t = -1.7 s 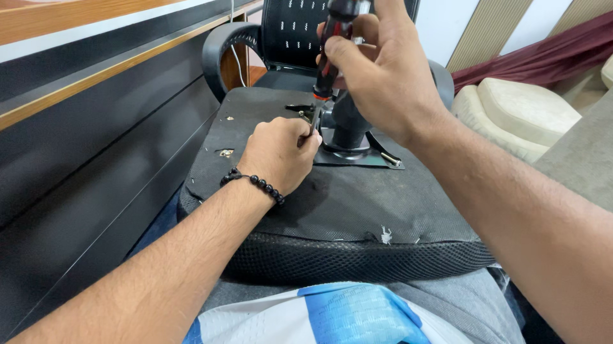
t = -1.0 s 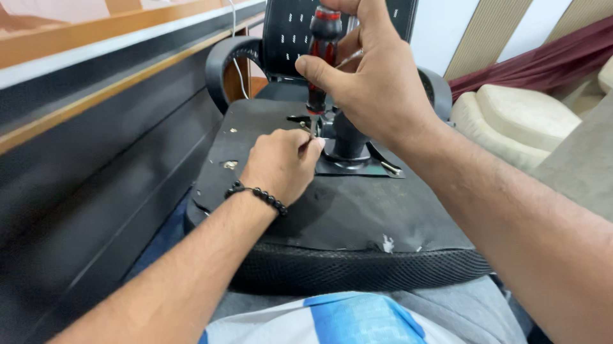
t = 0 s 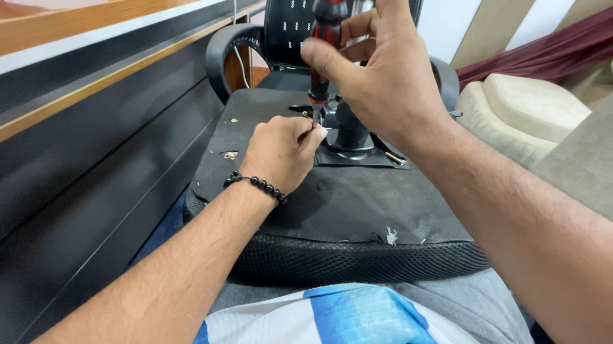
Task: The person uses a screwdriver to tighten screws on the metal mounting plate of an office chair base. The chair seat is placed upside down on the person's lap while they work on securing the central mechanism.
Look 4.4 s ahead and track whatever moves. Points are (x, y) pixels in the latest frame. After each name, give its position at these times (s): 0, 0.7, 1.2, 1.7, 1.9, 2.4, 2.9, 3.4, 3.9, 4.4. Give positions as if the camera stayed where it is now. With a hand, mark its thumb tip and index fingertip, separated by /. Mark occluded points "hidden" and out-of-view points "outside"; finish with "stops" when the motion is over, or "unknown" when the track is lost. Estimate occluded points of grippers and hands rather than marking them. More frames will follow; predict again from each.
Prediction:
red and black screwdriver: (321, 75) hidden hidden hidden hidden (370, 69) (347, 85) (323, 72) (326, 70) (341, 72)
left hand: (324, 129)/(314, 141) (325, 151)/(322, 139) (324, 149)/(323, 139) (324, 151)/(322, 140) (327, 154)/(324, 135) (320, 160)/(312, 132) (314, 155)/(317, 129) (317, 141)/(319, 133) (322, 130)/(315, 142) (321, 131)/(322, 137)
right hand: (316, 53)/outside (362, 41)/(366, 35) (361, 43)/(365, 36) (364, 43)/(369, 37) (362, 49)/(367, 43) (368, 49)/(370, 44) (350, 54)/(354, 58) (318, 51)/(316, 43) (316, 52)/(333, 15) (337, 66)/(322, 58)

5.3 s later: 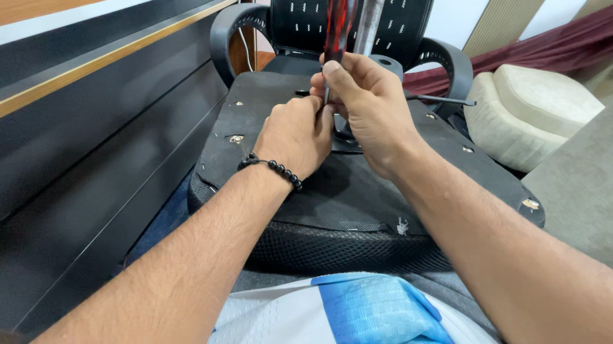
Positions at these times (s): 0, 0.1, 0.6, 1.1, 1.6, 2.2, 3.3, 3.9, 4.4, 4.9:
red and black screwdriver: (334, 50) (337, 51) (337, 50) (360, 59) (341, 56) stops
left hand: (332, 109)/(323, 117) (334, 110)/(319, 120) (333, 118)/(323, 121) (333, 116)/(328, 126) (329, 114)/(320, 132) (337, 110)/(322, 127) (334, 109)/(327, 119) (335, 112)/(324, 126) (334, 113)/(324, 124) (333, 111)/(324, 130)
right hand: (330, 64)/(323, 65) (322, 70)/(335, 65) (326, 72)/(336, 65) (364, 31)/outside (359, 2)/(339, 14) (341, 3)/(356, 12) (339, 12)/(344, 24) (328, 19)/(350, 13) (337, 13)/(354, 33) (342, 16)/(336, 10)

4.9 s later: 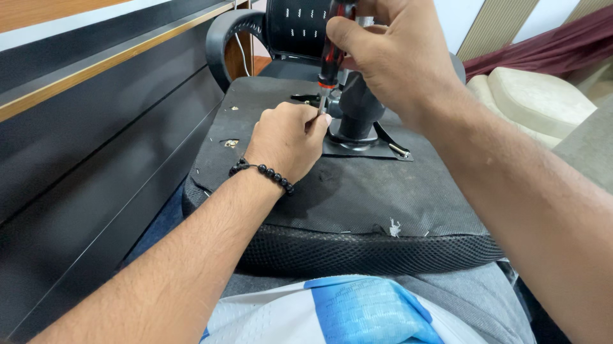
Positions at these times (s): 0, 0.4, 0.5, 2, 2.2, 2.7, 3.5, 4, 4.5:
red and black screwdriver: (331, 61) (336, 64) (331, 64) (344, 61) (341, 60) (337, 62) (342, 59) (332, 55) (336, 60)
left hand: (325, 116)/(317, 134) (328, 118)/(318, 134) (327, 118)/(315, 134) (332, 122)/(324, 126) (331, 120)/(323, 123) (327, 119)/(316, 132) (315, 74)/(315, 128) (317, 82)/(308, 128) (329, 126)/(322, 124)
right hand: (331, 23)/(326, 17) (335, 15)/(341, 29) (332, 15)/(327, 17) (330, 17)/outside (354, 17)/outside (347, 16)/outside (343, 12)/outside (337, 15)/outside (327, 26)/outside

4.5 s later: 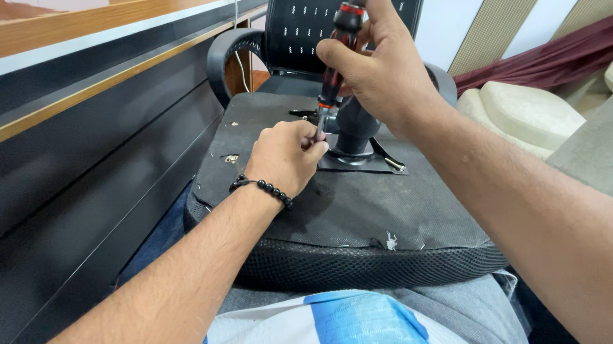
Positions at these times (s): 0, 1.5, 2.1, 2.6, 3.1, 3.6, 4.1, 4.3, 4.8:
red and black screwdriver: (332, 81) (339, 83) (337, 82) (325, 81) (318, 83) (320, 81) (342, 85) (334, 81) (336, 84)
left hand: (326, 143)/(320, 140) (330, 138)/(319, 138) (346, 115)/(322, 78) (337, 87)/(313, 80) (334, 93)/(322, 97) (335, 90)/(322, 92) (350, 111)/(322, 119) (330, 96)/(321, 91) (346, 110)/(322, 106)
right hand: (324, 51)/(340, 1) (322, 27)/(338, 17) (351, 9)/(338, 20) (306, 26)/(320, 29) (300, 51)/(313, 41) (314, 48)/(309, 57) (325, 45)/(328, 46) (350, 44)/(343, 30) (317, 48)/(338, 53)

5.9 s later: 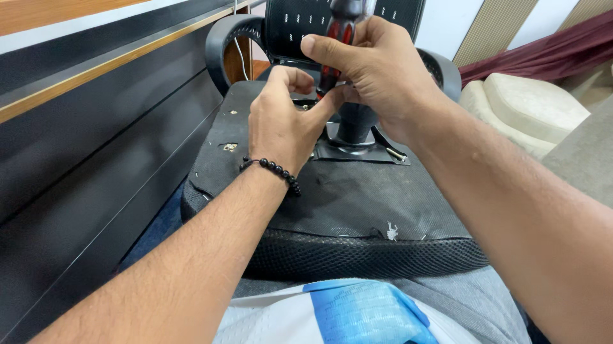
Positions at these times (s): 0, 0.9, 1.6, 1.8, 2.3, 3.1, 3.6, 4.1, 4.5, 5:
red and black screwdriver: (329, 73) (336, 70) (334, 63) (338, 63) (329, 68) (342, 69) (345, 70) (333, 70) stops
left hand: (343, 90)/(308, 83) (343, 95)/(320, 98) (335, 93)/(327, 85) (339, 95)/(327, 87) (338, 89)/(334, 89) (337, 108)/(327, 110) (339, 117)/(326, 130) (336, 116)/(328, 125) (334, 116)/(328, 136) (337, 113)/(327, 127)
right hand: (313, 44)/(331, 50) (333, 47)/(332, 39) (338, 63)/(335, 27) (335, 66)/(330, 44) (354, 38)/outside (348, 51)/outside (344, 54)/outside (336, 46)/outside (329, 40)/outside (334, 34)/outside

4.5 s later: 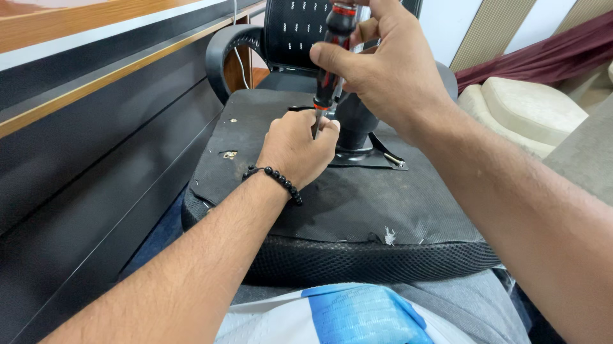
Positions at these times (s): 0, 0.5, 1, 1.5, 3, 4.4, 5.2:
left hand: (331, 124)/(325, 143) (333, 121)/(324, 135) (337, 114)/(325, 144) (341, 108)/(327, 142) (333, 113)/(326, 127) (306, 154)/(305, 145) (307, 152)/(311, 144)
right hand: (323, 52)/(332, 14) (327, 47)/(332, 12) (322, 48)/(347, 55) (324, 44)/(332, 36) (332, 44)/(330, 16) (311, 50)/(333, 22) (329, 41)/(358, 1)

